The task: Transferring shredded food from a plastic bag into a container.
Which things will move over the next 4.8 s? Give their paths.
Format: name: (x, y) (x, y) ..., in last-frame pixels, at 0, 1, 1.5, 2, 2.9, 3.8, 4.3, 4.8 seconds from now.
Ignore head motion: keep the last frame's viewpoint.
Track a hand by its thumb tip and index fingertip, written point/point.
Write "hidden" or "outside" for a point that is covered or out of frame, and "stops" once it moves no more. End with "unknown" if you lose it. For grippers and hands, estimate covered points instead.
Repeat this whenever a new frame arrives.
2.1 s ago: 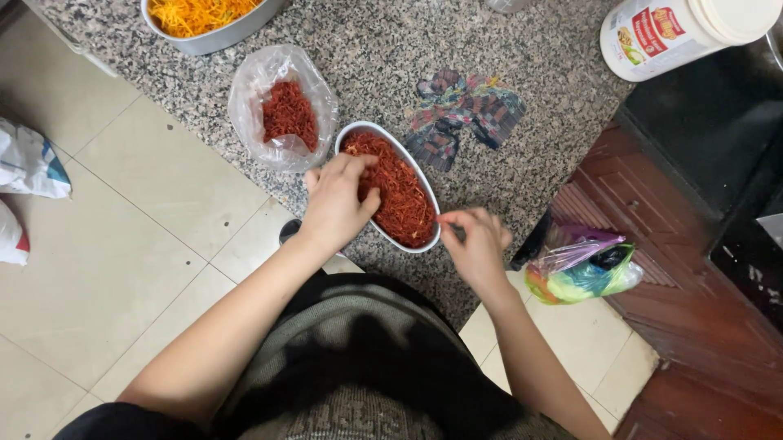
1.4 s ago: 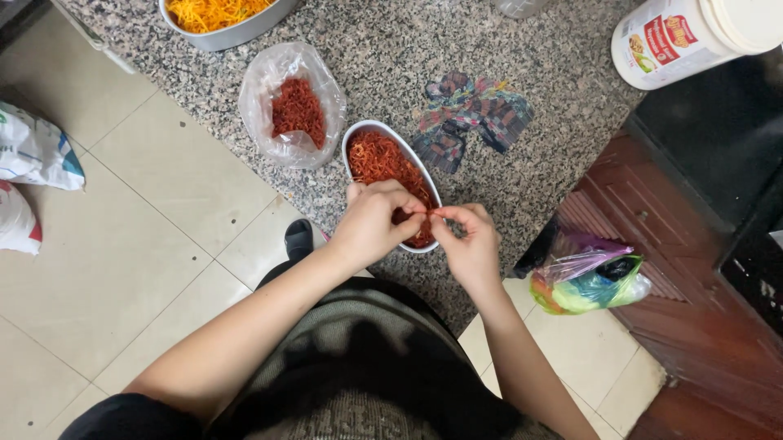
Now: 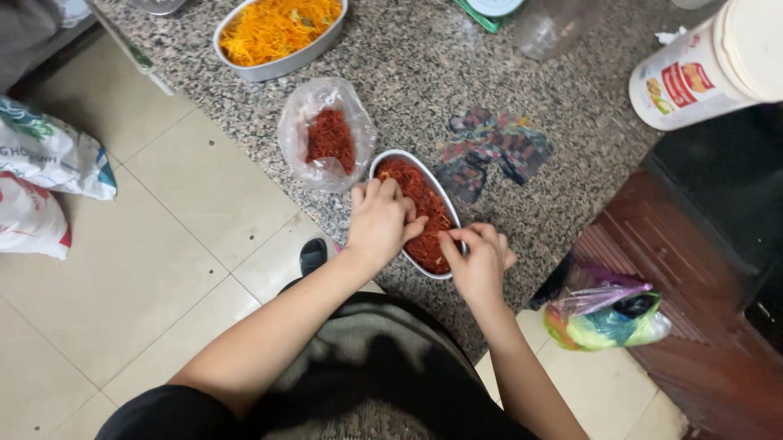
clear plastic bag of red shreds: (327, 134) (311, 136) (327, 153) (377, 181) (335, 155) (321, 149) (314, 151) (314, 138)
clump of red shredded food: hidden hidden hidden hidden hidden (353, 144) (364, 150) (437, 215)
left hand: (421, 225)/(406, 221) (270, 90)/(312, 103) (310, 132)/(328, 134) (306, 115)/(374, 139) (280, 131)/(328, 128) (264, 129)/(305, 121) (259, 130)/(296, 128) (267, 124)/(249, 120)
right hand: (441, 240)/(450, 236) (342, 119)/(317, 97) (358, 114)/(320, 86) (419, 162)/(373, 116) (375, 155)/(368, 126) (355, 166)/(368, 144) (369, 163)/(376, 149) (442, 215)/(441, 213)

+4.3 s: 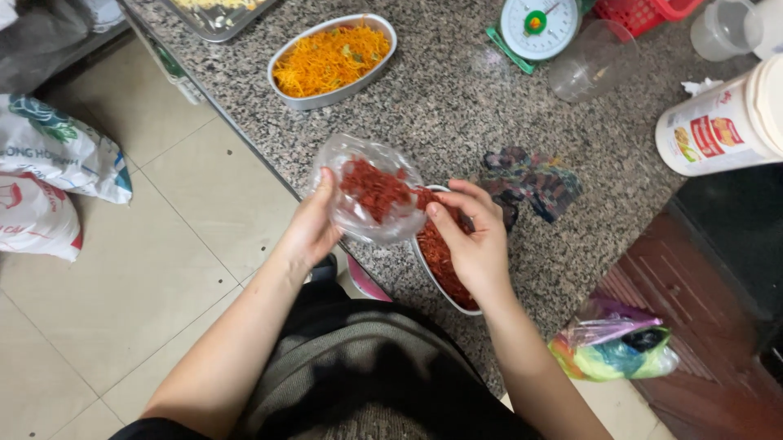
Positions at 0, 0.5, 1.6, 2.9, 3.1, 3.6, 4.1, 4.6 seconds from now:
clear plastic bag of red shreds: (369, 189) (364, 173) stops
clump of red shredded food: (428, 199) (482, 258) (462, 257) (465, 262) (469, 258) (469, 263) (469, 262) (473, 250)
left hand: (323, 169)/(354, 166) (321, 157)/(302, 151) (451, 245)/(452, 244) (458, 250)/(461, 259) (459, 250)/(461, 258) (463, 257)/(463, 261) (467, 252)/(462, 253) (470, 258)/(465, 253)
right hand: (432, 212)/(439, 199) (488, 260)/(485, 256) (479, 268)/(475, 266) (474, 272)/(480, 274) (475, 271)/(481, 261) (480, 268)/(470, 265) (474, 275)/(477, 269) (478, 256)/(480, 252)

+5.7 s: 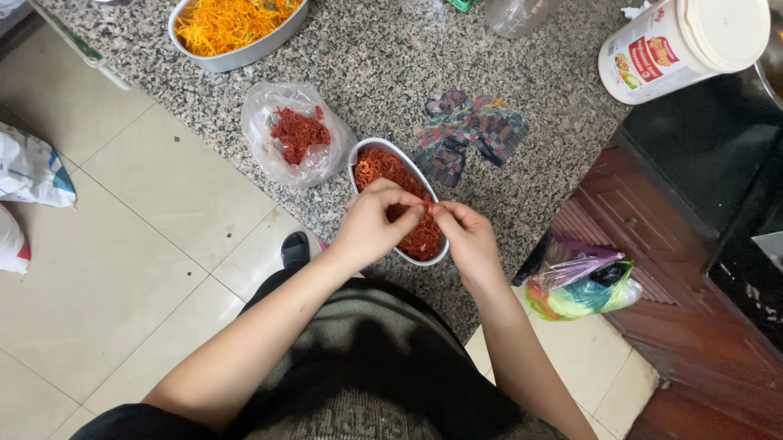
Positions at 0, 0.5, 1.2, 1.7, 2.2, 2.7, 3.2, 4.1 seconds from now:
clump of red shredded food: (428, 208) (430, 211) (420, 224) (424, 222) (436, 219) (412, 196) (436, 207) (423, 210)
left hand: (416, 211)/(415, 203) (415, 220)/(416, 218) (415, 229)/(410, 225) (408, 220)/(393, 218) (385, 199)/(387, 179) (401, 205)/(398, 196) (394, 193)/(392, 191) (415, 219)/(414, 213)
right hand: (438, 209)/(430, 207) (446, 207)/(436, 206) (427, 224)/(423, 222) (434, 222)/(431, 218) (438, 222)/(439, 215) (423, 206)/(423, 199) (440, 212)/(437, 211) (431, 213)/(430, 209)

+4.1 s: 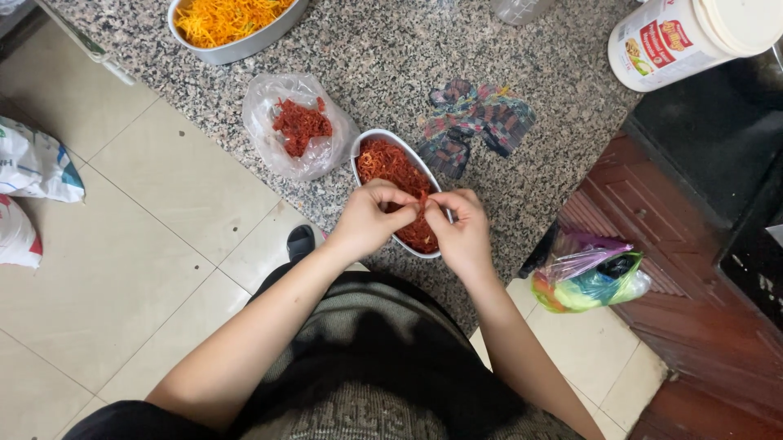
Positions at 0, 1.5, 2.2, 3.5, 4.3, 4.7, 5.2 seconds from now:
left hand: (414, 212)/(412, 206) (400, 197)/(406, 195) (405, 206)/(409, 206) (379, 188)/(382, 179) (388, 194)/(388, 182) (365, 183)/(363, 178) (355, 205)/(355, 198)
right hand: (430, 206)/(430, 201) (430, 209)/(430, 209) (430, 211)/(431, 207) (440, 212)/(438, 208) (420, 212)/(430, 193) (418, 221)/(423, 213) (432, 210)/(437, 198)

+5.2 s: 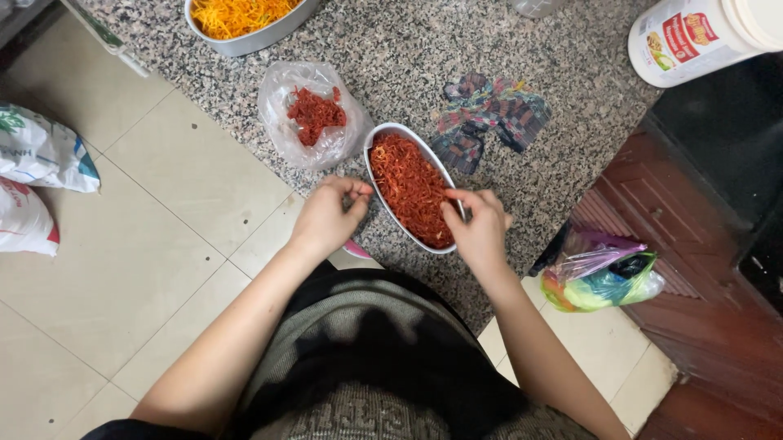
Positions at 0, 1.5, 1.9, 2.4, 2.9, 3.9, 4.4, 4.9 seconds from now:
pinch of red shredded food: hidden hidden (319, 110) (398, 179) (397, 213) (414, 226) (403, 221) (411, 217)
left hand: (365, 201)/(365, 194) (272, 120)/(268, 108) (311, 112)/(323, 116) (385, 183)/(390, 183) (385, 214)/(386, 216) (405, 230)/(401, 222) (387, 216)/(384, 216) (398, 207)/(395, 208)
right hand: (443, 207)/(448, 196) (359, 154)/(368, 147) (377, 153)/(380, 149) (400, 191)/(406, 184) (405, 223)/(406, 216) (417, 236)/(424, 232) (412, 239)/(420, 232) (420, 231)/(426, 225)

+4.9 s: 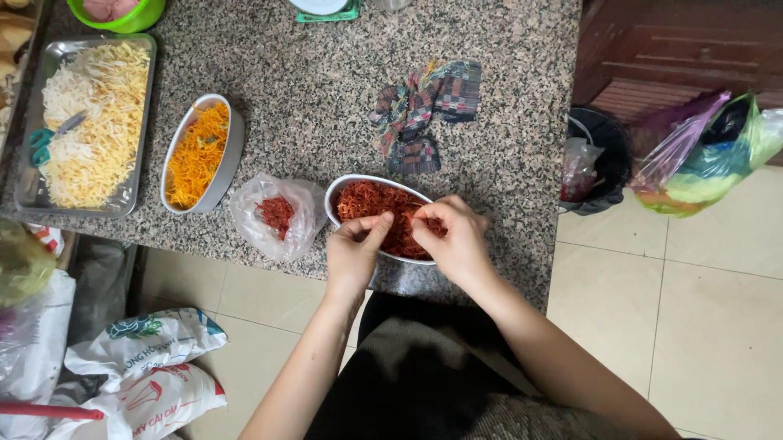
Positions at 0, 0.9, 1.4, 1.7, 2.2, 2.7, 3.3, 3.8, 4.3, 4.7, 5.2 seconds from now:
left hand: (385, 219)/(388, 219) (400, 234)/(400, 232) (381, 218)/(377, 222) (384, 227)/(371, 226) (366, 222)/(359, 203) (320, 216)/(313, 207) (369, 213)/(364, 206) (379, 221)/(378, 218) (381, 228)/(380, 221) (384, 233)/(378, 217) (385, 227)/(383, 218)
right hand: (415, 226)/(419, 218) (413, 228)/(413, 221) (428, 236)/(430, 226) (441, 220)/(445, 211) (450, 211)/(447, 203) (439, 214)/(445, 210) (433, 223)/(434, 215) (398, 224)/(397, 213) (393, 226)/(396, 217) (397, 227)/(400, 219) (420, 211)/(421, 203)

